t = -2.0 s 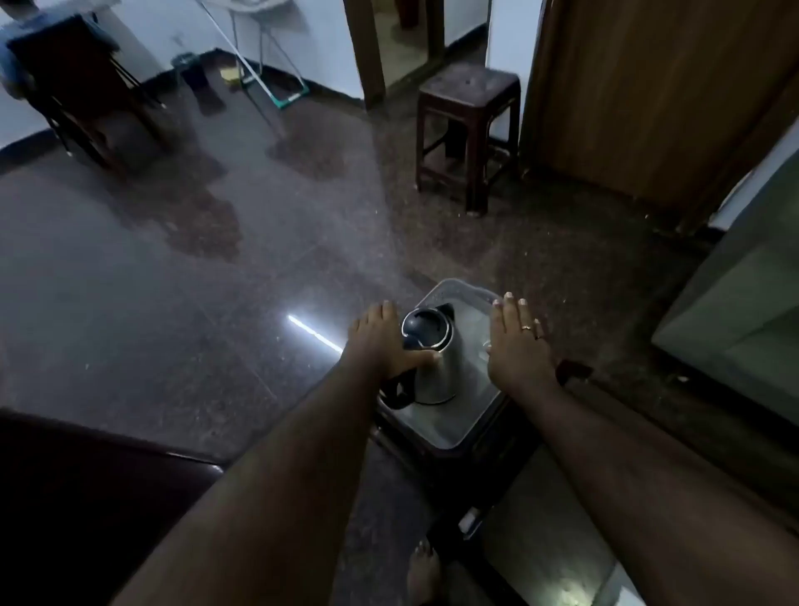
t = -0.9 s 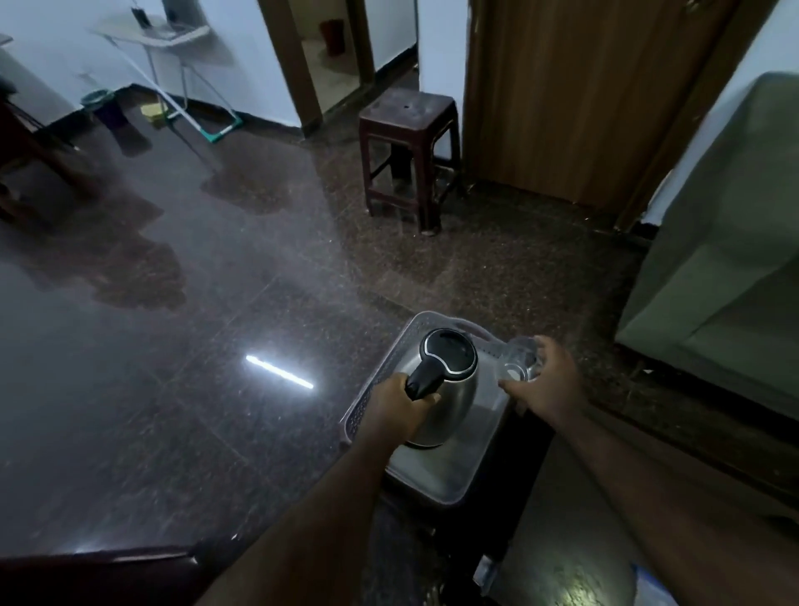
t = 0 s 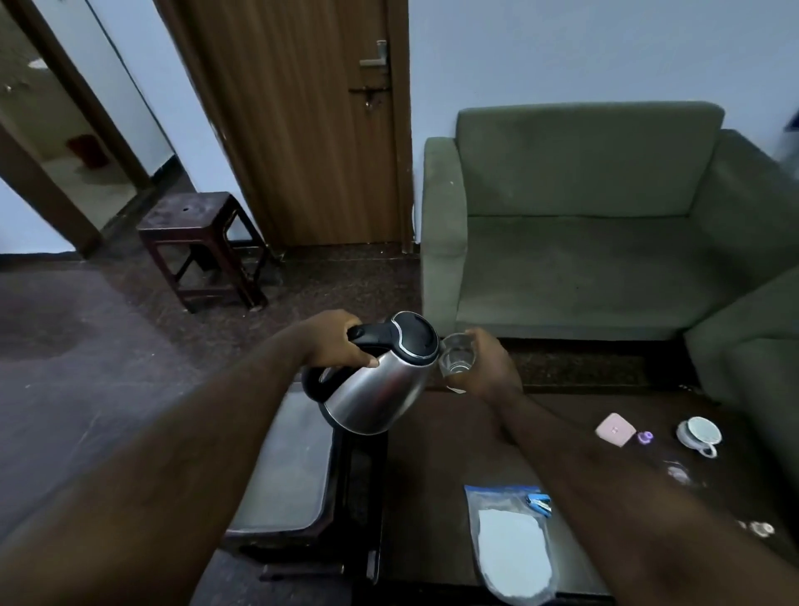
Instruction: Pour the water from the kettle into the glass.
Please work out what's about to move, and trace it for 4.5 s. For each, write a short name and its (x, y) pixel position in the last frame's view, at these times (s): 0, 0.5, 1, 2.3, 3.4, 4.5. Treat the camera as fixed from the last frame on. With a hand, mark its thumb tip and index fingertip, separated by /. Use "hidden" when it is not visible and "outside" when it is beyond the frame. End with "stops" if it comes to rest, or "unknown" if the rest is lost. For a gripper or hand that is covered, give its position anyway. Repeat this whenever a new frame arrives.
steel electric kettle: (378, 375) (403, 376) (399, 370) (376, 358) (383, 371) (421, 406)
clear drinking glass: (457, 355) (478, 364) (476, 366) (468, 375) (464, 374) (481, 414)
left hand: (377, 363)/(357, 351) (415, 357)/(395, 343) (420, 350)/(399, 328) (400, 333)/(386, 307) (399, 351)/(376, 337) (423, 413)/(409, 423)
right hand: (438, 376)/(462, 338) (462, 386)/(475, 348) (463, 389)/(483, 346) (457, 399)/(474, 364) (453, 399)/(472, 360) (468, 432)/(489, 400)

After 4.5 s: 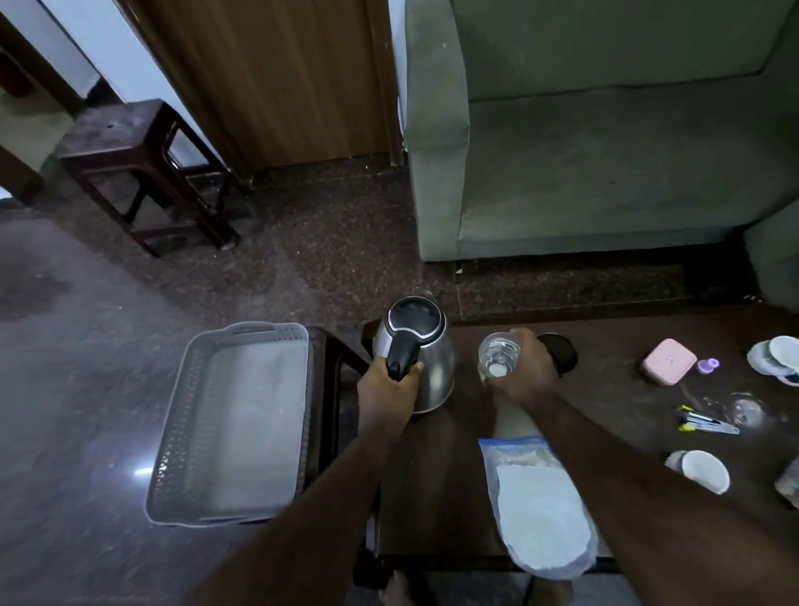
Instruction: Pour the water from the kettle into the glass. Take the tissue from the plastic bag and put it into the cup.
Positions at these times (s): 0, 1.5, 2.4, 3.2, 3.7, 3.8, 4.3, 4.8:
steel electric kettle: (416, 352) (423, 360) stops
clear zip bag with blue seal: (538, 506) (538, 506) (541, 507) (516, 467) (522, 445) (524, 444) (545, 444) (545, 439)
white tissue: (543, 516) (543, 516) (543, 518) (508, 475) (516, 450) (518, 449) (528, 452) (536, 446)
left hand: (419, 364)/(400, 379) (439, 391)/(422, 399) (527, 531)/(500, 518) (477, 481)/(476, 469) (489, 448)/(480, 440) (486, 444)/(478, 440) (498, 434)/(492, 429) (504, 422)/(495, 412)
right hand: (482, 381)/(508, 337) (483, 404)/(520, 352) (559, 451)/(549, 446) (568, 437)/(571, 426) (560, 417)/(575, 422) (564, 416)/(575, 421) (593, 431)/(584, 428) (566, 430)/(556, 438)

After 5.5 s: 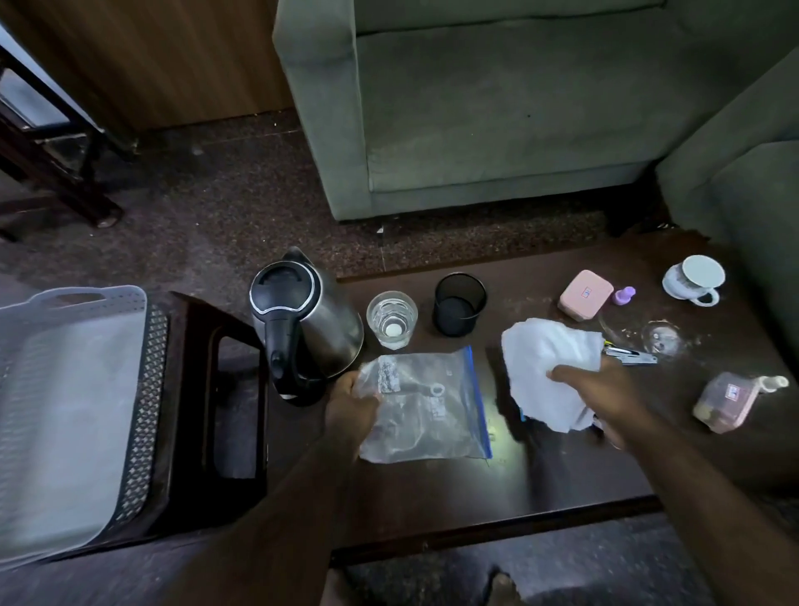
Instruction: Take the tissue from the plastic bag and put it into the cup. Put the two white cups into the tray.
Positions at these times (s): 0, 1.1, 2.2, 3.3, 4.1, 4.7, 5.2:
white tissue: (549, 371) (481, 331) (450, 292) (467, 289) stops
white cup: (620, 409) (620, 409) (620, 409) (620, 409) (692, 286) (534, 194) (14, 203)
white cup: (694, 279) (694, 279) (694, 279) (694, 279) (685, 273) (618, 195) (103, 193)
left hand: (377, 398)/(369, 381) (440, 308)/(459, 322) (461, 330)/(456, 339) (647, 417)/(632, 348) (698, 306)/(687, 270) (537, 214)/(525, 184) (17, 240)/outside
right hand: (549, 371)/(552, 354) (525, 300)/(503, 310) (454, 294)/(451, 265) (691, 380)/(768, 342) (692, 286)/(689, 244) (613, 207)/(626, 182) (74, 224)/(113, 182)

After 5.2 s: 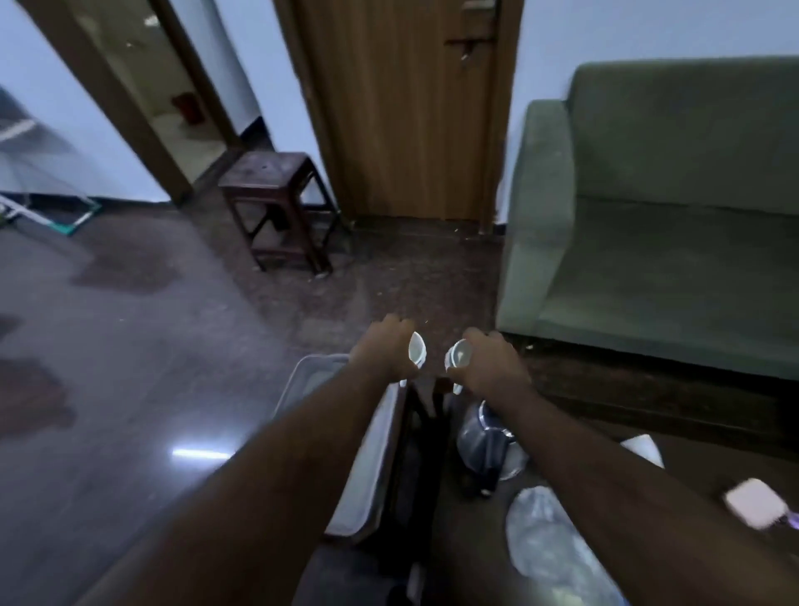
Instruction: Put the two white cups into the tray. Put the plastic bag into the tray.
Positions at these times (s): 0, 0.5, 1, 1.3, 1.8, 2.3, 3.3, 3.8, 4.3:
clear zip bag with blue seal: (556, 550) (556, 550) (556, 550) (556, 550) (556, 550) (556, 550) (567, 549) (638, 511) (617, 415)
white cup: (415, 350) (312, 458) (321, 486) hidden hidden hidden (341, 494) hidden hidden
white cup: (457, 357) (333, 454) (332, 487) stops
left hand: (415, 372)/(407, 339) (305, 479)/(310, 444) (316, 500)/(319, 469) (324, 502)/(319, 447) (490, 383)/(467, 309) (681, 451)/(676, 371) (578, 515)/(585, 492) (621, 469)/(622, 470) (545, 397)/(563, 360)
right hand: (447, 375)/(463, 353) (324, 474)/(337, 441) (318, 499)/(341, 472) (325, 494)/(347, 445) (507, 388)/(542, 334) (728, 470)/(791, 420) (599, 587)/(591, 540) (659, 571)/(666, 553) (655, 395)/(661, 385)

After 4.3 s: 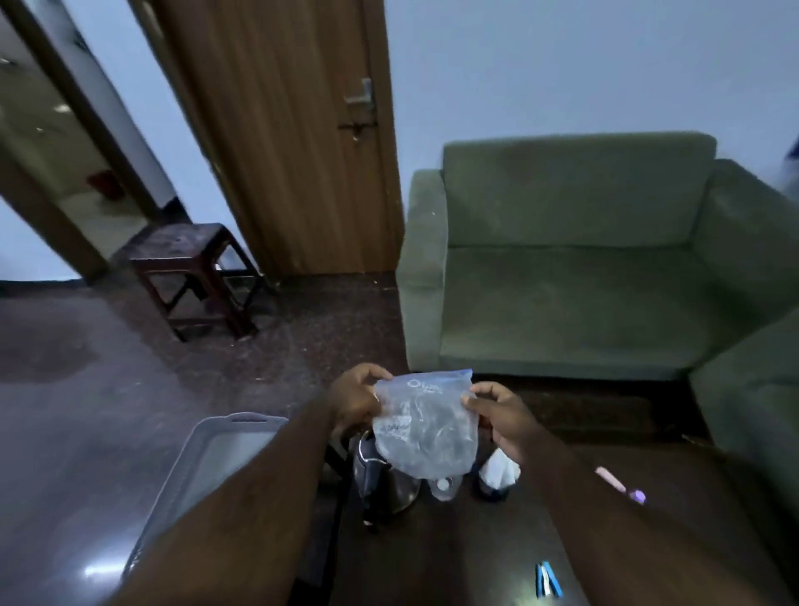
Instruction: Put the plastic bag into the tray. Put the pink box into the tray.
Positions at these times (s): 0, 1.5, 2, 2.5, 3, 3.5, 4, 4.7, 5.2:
clear zip bag with blue seal: (424, 422) (265, 482) (257, 471) stops
pink box: (611, 479) (611, 479) (611, 479) (611, 479) (611, 479) (611, 479) (611, 479) (596, 442) (402, 348)
clear box with pink lid: outside outside outside outside outside outside outside (716, 537) (480, 367)
left hand: (377, 417)/(389, 385) (260, 507)/(267, 482) (260, 401)/(262, 383) (415, 399)/(408, 333) (566, 461)/(572, 384) (638, 493)/(642, 438) (632, 509)/(638, 480) (602, 473)/(615, 437) (406, 381)/(415, 341)
right hand: (461, 403)/(467, 394) (260, 459)/(258, 455) (266, 393)/(281, 347) (467, 416)/(516, 369) (686, 541)/(781, 513) outside (723, 604)/outside (686, 532)/(731, 547) (456, 376)/(495, 371)

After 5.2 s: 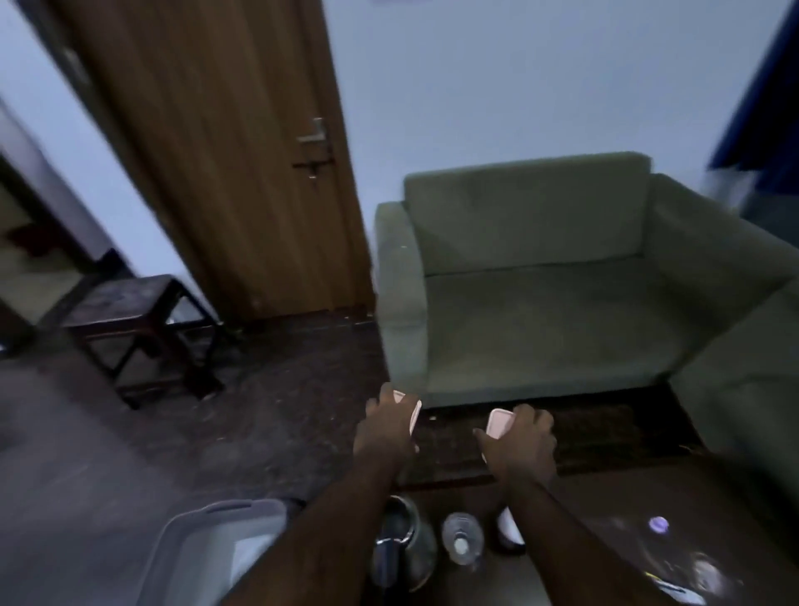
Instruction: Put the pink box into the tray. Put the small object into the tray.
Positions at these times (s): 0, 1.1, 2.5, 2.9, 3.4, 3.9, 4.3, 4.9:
pink box: (407, 411) hidden outside hidden hidden hidden hidden hidden
clear box with pink lid: (499, 425) outside outside hidden hidden hidden hidden hidden
small blue stapler: outside outside outside outside outside outside (690, 506) (654, 513)
yellow and white stapler: (674, 590) (674, 590) (674, 590) (674, 590) (674, 590) (656, 592) (790, 598) (775, 598)
small purple bottle: (658, 525) (658, 525) (658, 525) (658, 525) (658, 525) (658, 525) (621, 497) (566, 458)
left hand: (417, 449)/(419, 401) outside (384, 477)/(355, 414) (648, 566)/(619, 472) outside/(613, 559) outside/(601, 586) (692, 524)/(683, 509) (649, 512)/(645, 505)
right hand: (470, 434)/(510, 423) outside/(175, 591) (415, 491)/(444, 429) outside outside/(741, 574) (667, 599)/(663, 585) outside outside/(790, 601)

